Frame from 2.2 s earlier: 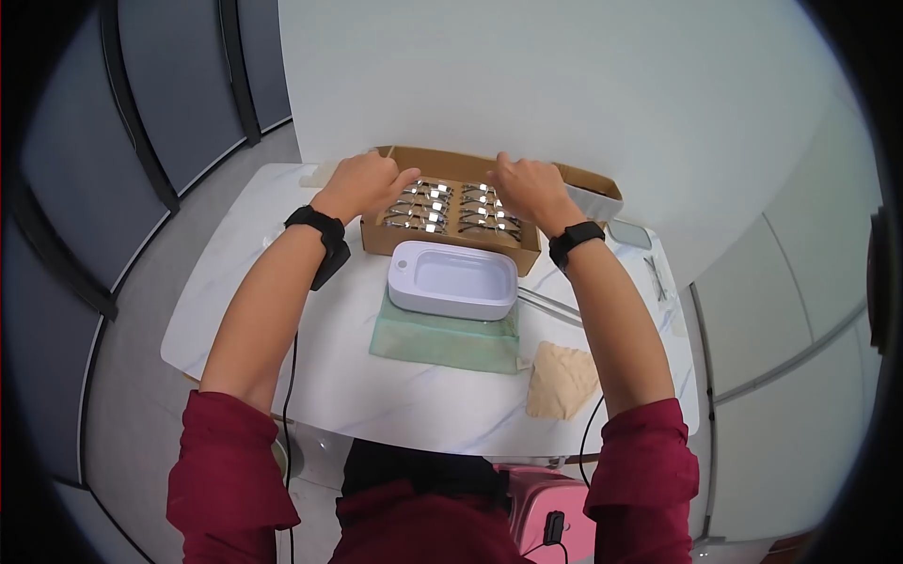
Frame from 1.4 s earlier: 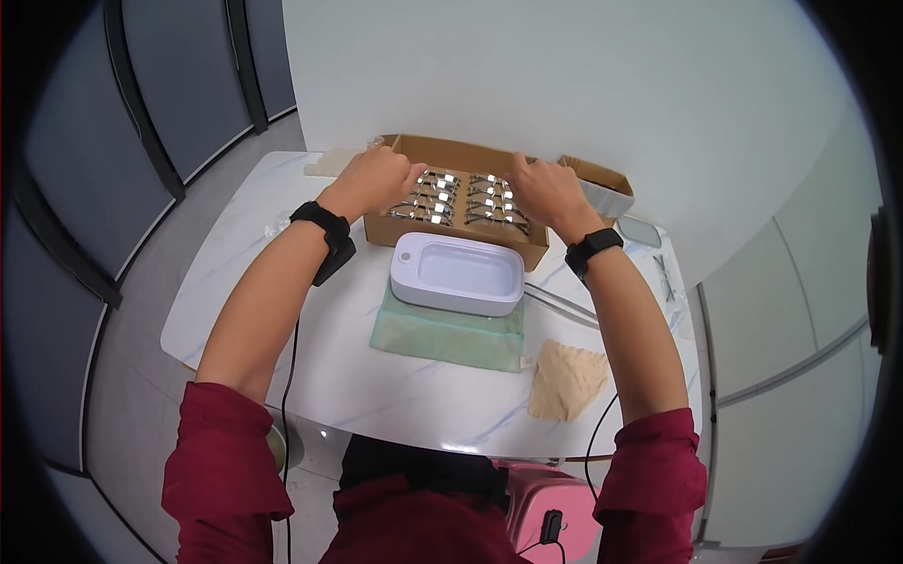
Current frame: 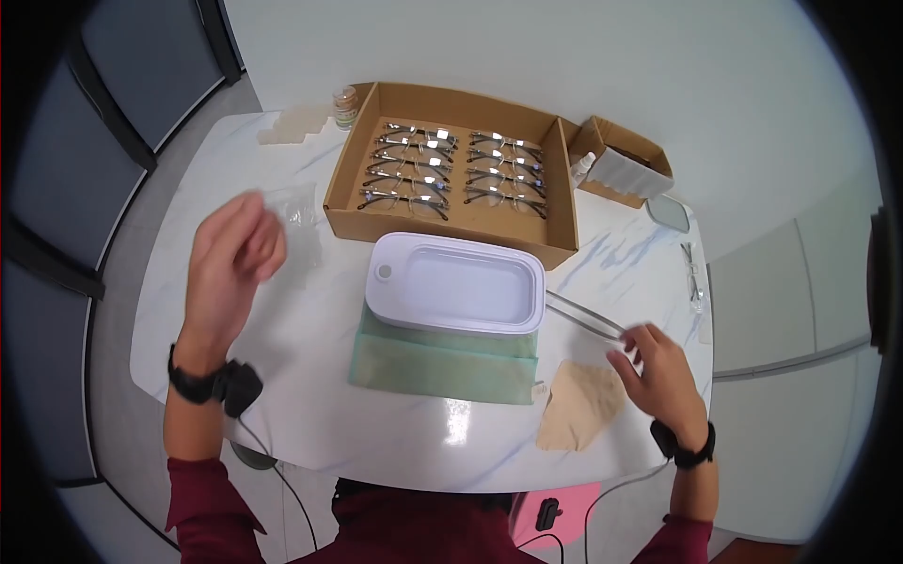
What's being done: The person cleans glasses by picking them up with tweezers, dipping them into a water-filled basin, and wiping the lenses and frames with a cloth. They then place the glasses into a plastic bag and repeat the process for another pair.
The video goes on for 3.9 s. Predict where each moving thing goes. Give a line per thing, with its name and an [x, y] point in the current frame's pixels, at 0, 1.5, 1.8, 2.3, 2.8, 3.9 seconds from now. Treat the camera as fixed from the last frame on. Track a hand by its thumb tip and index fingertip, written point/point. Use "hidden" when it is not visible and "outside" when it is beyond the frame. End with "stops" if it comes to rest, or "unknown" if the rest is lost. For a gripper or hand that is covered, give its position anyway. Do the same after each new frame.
beige cleaning cloth: [580, 405] [595, 442] [605, 423] [581, 405] [577, 406] [582, 410]
left hand: [249, 188]/[243, 246] [616, 453]/[603, 436] [633, 418]/[619, 405] [553, 447]/[564, 433] [552, 487]/[588, 436] [624, 363]/[618, 366]
right hand: [613, 359]/[627, 339] [650, 440]/[640, 447] [663, 419]/[659, 437] [602, 473]/[610, 462] [590, 479]/[612, 433] [642, 421]/[629, 416]

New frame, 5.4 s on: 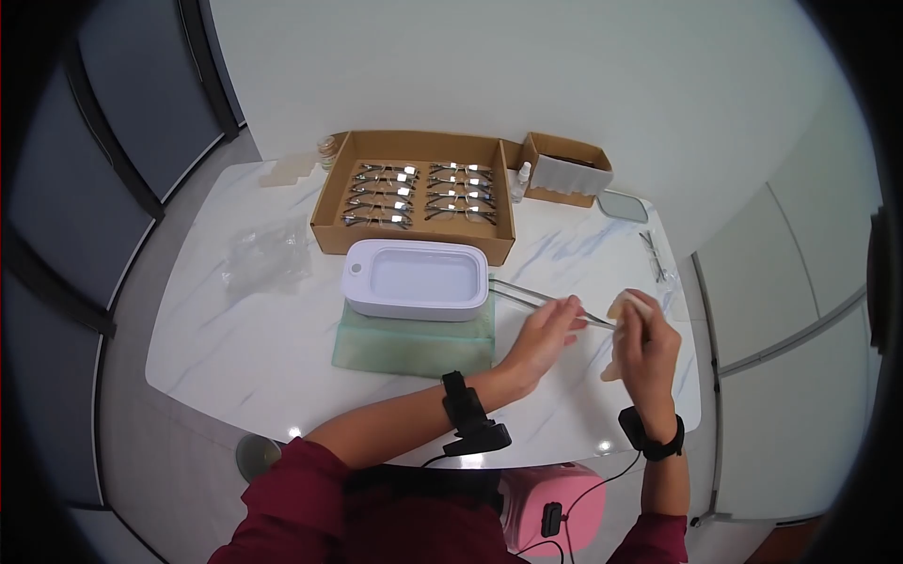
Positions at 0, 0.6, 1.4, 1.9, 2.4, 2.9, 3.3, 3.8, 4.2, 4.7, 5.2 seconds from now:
beige cleaning cloth: [619, 327] [557, 340] [563, 344] [565, 343] [567, 344] [562, 352] [581, 373] [580, 360] [573, 381] [559, 385] [557, 375]
left hand: [563, 296]/[564, 300] [546, 299]/[580, 311] [545, 304]/[552, 322] [532, 294]/[550, 315] [536, 291]/[551, 308] [521, 283]/[531, 320] [556, 344]/[545, 313] [547, 358]/[546, 341] [563, 348]/[537, 367] [546, 368]/[536, 369] [519, 398]/[524, 384]
right hand: [621, 313]/[622, 299] [606, 316]/[591, 328] [623, 313]/[610, 326] [631, 319]/[620, 319] [623, 329]/[619, 330] [618, 328]/[615, 329] [621, 329]/[633, 313] [610, 368]/[615, 356] [621, 360]/[617, 365] [602, 376]/[603, 368] [600, 377]/[596, 368]

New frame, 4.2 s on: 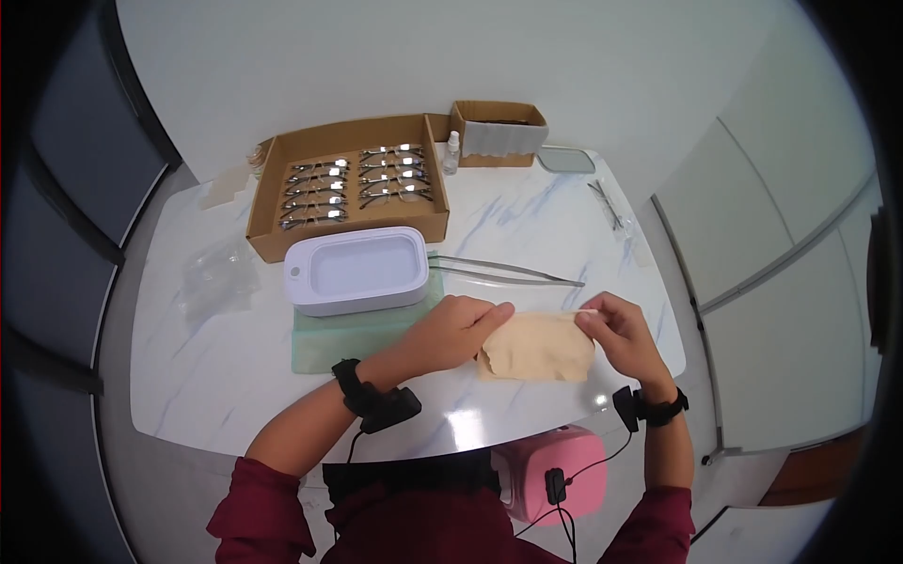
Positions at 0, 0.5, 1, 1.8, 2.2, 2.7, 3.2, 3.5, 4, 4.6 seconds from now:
beige cleaning cloth: [536, 347] [524, 353] [520, 342] stops
long metal tweezers: [508, 271] [508, 271] [508, 271] [508, 271] [491, 268] [513, 253] [454, 253] [434, 241] [445, 239] [474, 246]
left hand: [512, 315]/[490, 339] [501, 339]/[492, 341] [479, 375]/[482, 358] [212, 268]/[228, 273] [236, 272]/[249, 272] [227, 278]/[241, 276] [221, 280]/[237, 278] [221, 282]/[236, 278] [221, 276]/[236, 275] [215, 279]/[225, 309]
right hand: [580, 317]/[577, 324] [564, 337]/[565, 328] [563, 338]/[557, 330] [512, 288]/[502, 259] [483, 286]/[473, 259] [517, 268]/[510, 247] [453, 253]/[426, 225] [431, 243]/[407, 217] [443, 246]/[419, 214] [461, 261]/[446, 227]

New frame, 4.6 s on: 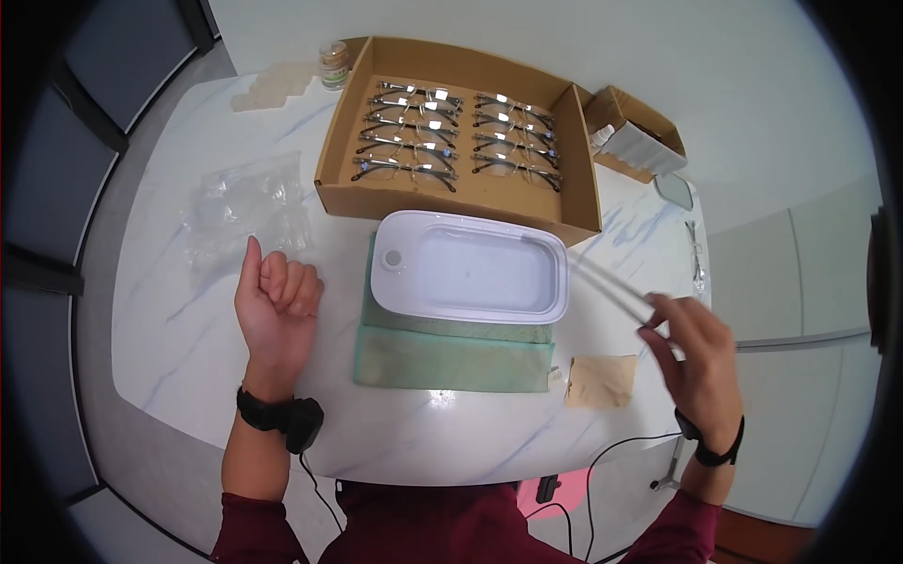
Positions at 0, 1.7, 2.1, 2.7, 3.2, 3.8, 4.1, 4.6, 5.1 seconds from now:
long metal tweezers: [646, 310] [607, 186] [609, 187] [669, 262] [608, 296] [596, 283] [603, 305] [596, 287] [599, 315]
thin-framed glasses with dark temples: [516, 171] [517, 170] [517, 159] [524, 193] [480, 266] [479, 256] [484, 276] [478, 263] [483, 281]
left hand: [251, 240]/[268, 295] [253, 239]/[271, 276] stops
right hand: [645, 337]/[654, 300] [607, 201]/[619, 184] [610, 199]/[624, 190] [669, 281]/[687, 267] [615, 315]/[633, 313] [605, 300]/[618, 300] [619, 325]/[625, 325] [604, 311]/[616, 309] [617, 340]/[617, 336]

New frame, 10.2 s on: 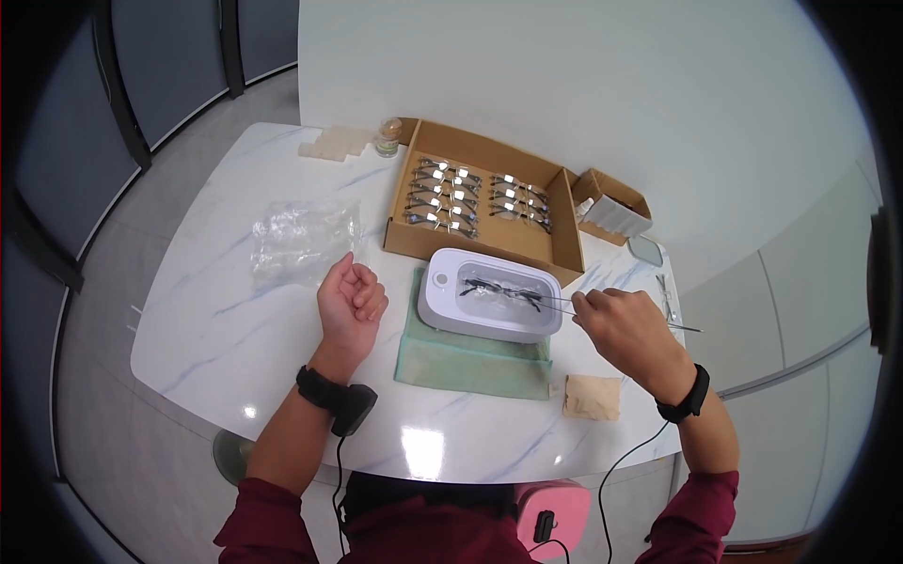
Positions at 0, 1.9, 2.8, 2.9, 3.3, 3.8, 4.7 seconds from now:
long metal tweezers: [581, 307] [580, 308] [580, 310] [581, 316] [580, 309] [596, 327] [602, 340]
thin-framed glasses with dark temples: [501, 292] [500, 291] [500, 291] [501, 298] [498, 294] [511, 279] [526, 275]
right hand: [596, 317]/[594, 312] [581, 320]/[590, 311] [593, 322]/[592, 315] [596, 326]/[594, 321] [588, 319]/[591, 313] [605, 343]/[603, 321] [612, 360]/[616, 330]

